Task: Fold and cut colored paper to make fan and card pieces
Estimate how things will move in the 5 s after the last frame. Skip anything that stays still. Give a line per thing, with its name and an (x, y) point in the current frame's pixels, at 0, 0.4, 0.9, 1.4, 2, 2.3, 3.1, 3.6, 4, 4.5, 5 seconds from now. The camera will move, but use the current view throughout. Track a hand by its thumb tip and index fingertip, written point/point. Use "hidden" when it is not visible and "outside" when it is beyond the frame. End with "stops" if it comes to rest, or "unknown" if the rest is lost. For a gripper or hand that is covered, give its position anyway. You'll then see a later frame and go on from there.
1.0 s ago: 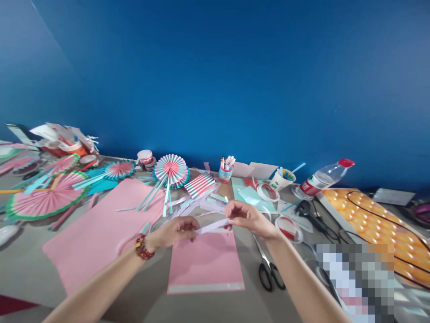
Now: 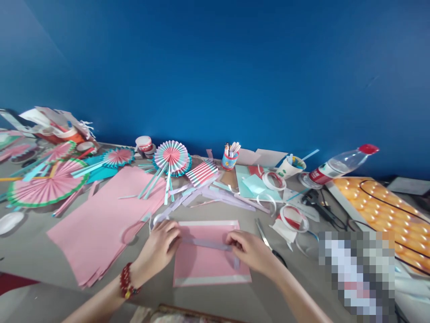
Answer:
lavender paper strip: (207, 244) (207, 243) (207, 241) (206, 242) (206, 206) stops
pink paper sheet with taped edges: (210, 255) (210, 255) (210, 255) (210, 255) (210, 255) (211, 252) (225, 270) (225, 271) (226, 272) (226, 270) (223, 273)
white tape backing strip: (208, 223) (208, 223) (208, 223) (208, 223) (208, 223) (208, 223) (211, 233) (212, 235) (213, 236) (213, 235) hidden
left hand: (180, 235)/(181, 240) (176, 235)/(181, 242) (181, 233)/(179, 236) (177, 231)/(177, 235) (181, 205)/(184, 204) (180, 227)/(182, 222) (197, 226)/(194, 231) (199, 231)/(198, 238) (200, 237)/(204, 239) (199, 237)/(201, 242) (199, 241)/(201, 246)
right hand: (238, 248)/(229, 248) (235, 248)/(232, 249) (234, 244)/(231, 246) (234, 241)/(227, 244) (226, 206)/(220, 204) (202, 230)/(199, 224) (214, 232)/(207, 231) (212, 229)/(208, 231) (207, 232)/(205, 232) (209, 234)/(204, 234) (206, 237)/(206, 242)

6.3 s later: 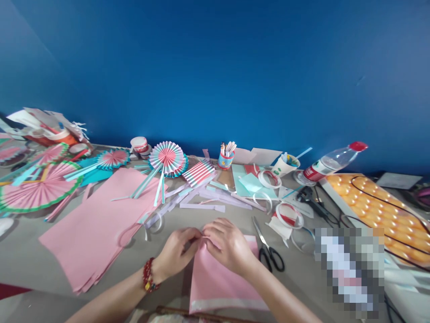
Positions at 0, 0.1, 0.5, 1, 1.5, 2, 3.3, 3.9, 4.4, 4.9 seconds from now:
pink paper sheet with taped edges: (223, 274) (223, 274) (225, 274) (225, 275) (226, 275) (225, 275) (227, 275) (227, 274) (224, 257) (213, 251)
white tape backing strip: hidden hidden hidden hidden hidden hidden hidden hidden (221, 216) (330, 179)
left hand: (199, 240)/(200, 245) (199, 240)/(200, 244) (198, 239)/(199, 245) (198, 239)/(199, 245) (200, 242)/(202, 246) (201, 242)/(203, 246) (200, 240)/(201, 245) (200, 240)/(201, 245) (194, 230)/(192, 238) (184, 221)/(180, 230)
right hand: (208, 238)/(204, 240) (207, 238)/(204, 240) (208, 237)/(203, 239) (207, 236)/(204, 240) (207, 239)/(204, 242) (208, 239)/(205, 242) (209, 239)/(205, 243) (209, 238)/(205, 241) (232, 212)/(229, 215) (333, 180)/(326, 179)

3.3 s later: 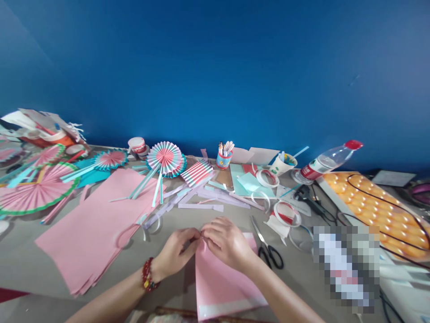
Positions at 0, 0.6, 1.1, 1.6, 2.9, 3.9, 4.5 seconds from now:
pink paper sheet with taped edges: (225, 274) (225, 274) (222, 257) (212, 251) (210, 259) stops
white tape backing strip: hidden hidden (219, 216) (326, 178) hidden hidden hidden
left hand: (199, 240)/(200, 245) (198, 240)/(200, 245) (193, 230)/(190, 238) (182, 221)/(178, 230) (186, 248)/(187, 251) (181, 207)/(184, 203) (182, 207)/(184, 211)
right hand: (207, 239)/(204, 242) (207, 237)/(203, 241) (230, 211)/(228, 214) (329, 178)/(323, 177) (221, 238)/(219, 242) (223, 210)/(218, 204) (220, 213)/(217, 210)

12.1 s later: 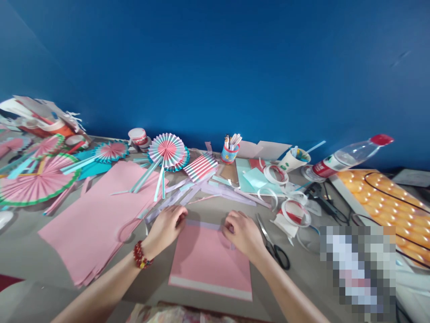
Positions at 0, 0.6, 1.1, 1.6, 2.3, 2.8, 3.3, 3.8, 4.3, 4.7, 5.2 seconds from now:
left hand: (182, 219)/(186, 217) (177, 217)/(186, 213) (194, 238)/(205, 230) (174, 217)/(181, 207) (203, 250)/(217, 237) (214, 255)/(221, 236) (215, 252)/(227, 238) (220, 254)/(228, 239) stops
right hand: (228, 227)/(229, 232) (227, 227)/(229, 232) (226, 226)/(229, 231) (226, 227)/(229, 231) (226, 226)/(228, 231) (232, 220)/(231, 227) (235, 249)/(236, 243) (239, 246)/(236, 244) (246, 245)/(238, 236) (242, 245)/(240, 238) (249, 240)/(244, 229)

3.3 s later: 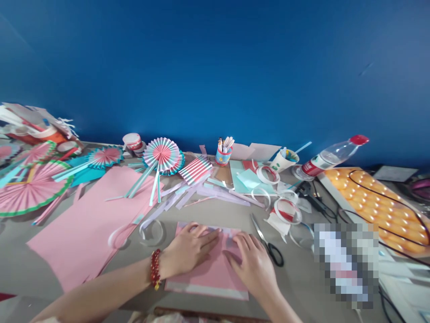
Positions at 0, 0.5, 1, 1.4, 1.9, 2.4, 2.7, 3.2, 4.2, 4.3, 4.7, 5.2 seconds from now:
left hand: (211, 253)/(222, 238) (217, 255)/(224, 240) stops
right hand: (231, 249)/(232, 243) (235, 246)/(232, 244) (241, 245)/(234, 236) (237, 245)/(235, 239) (244, 240)/(239, 229) (244, 234)/(238, 225) (243, 233)/(237, 225) (242, 231)/(236, 227) (240, 229)/(236, 227) stops

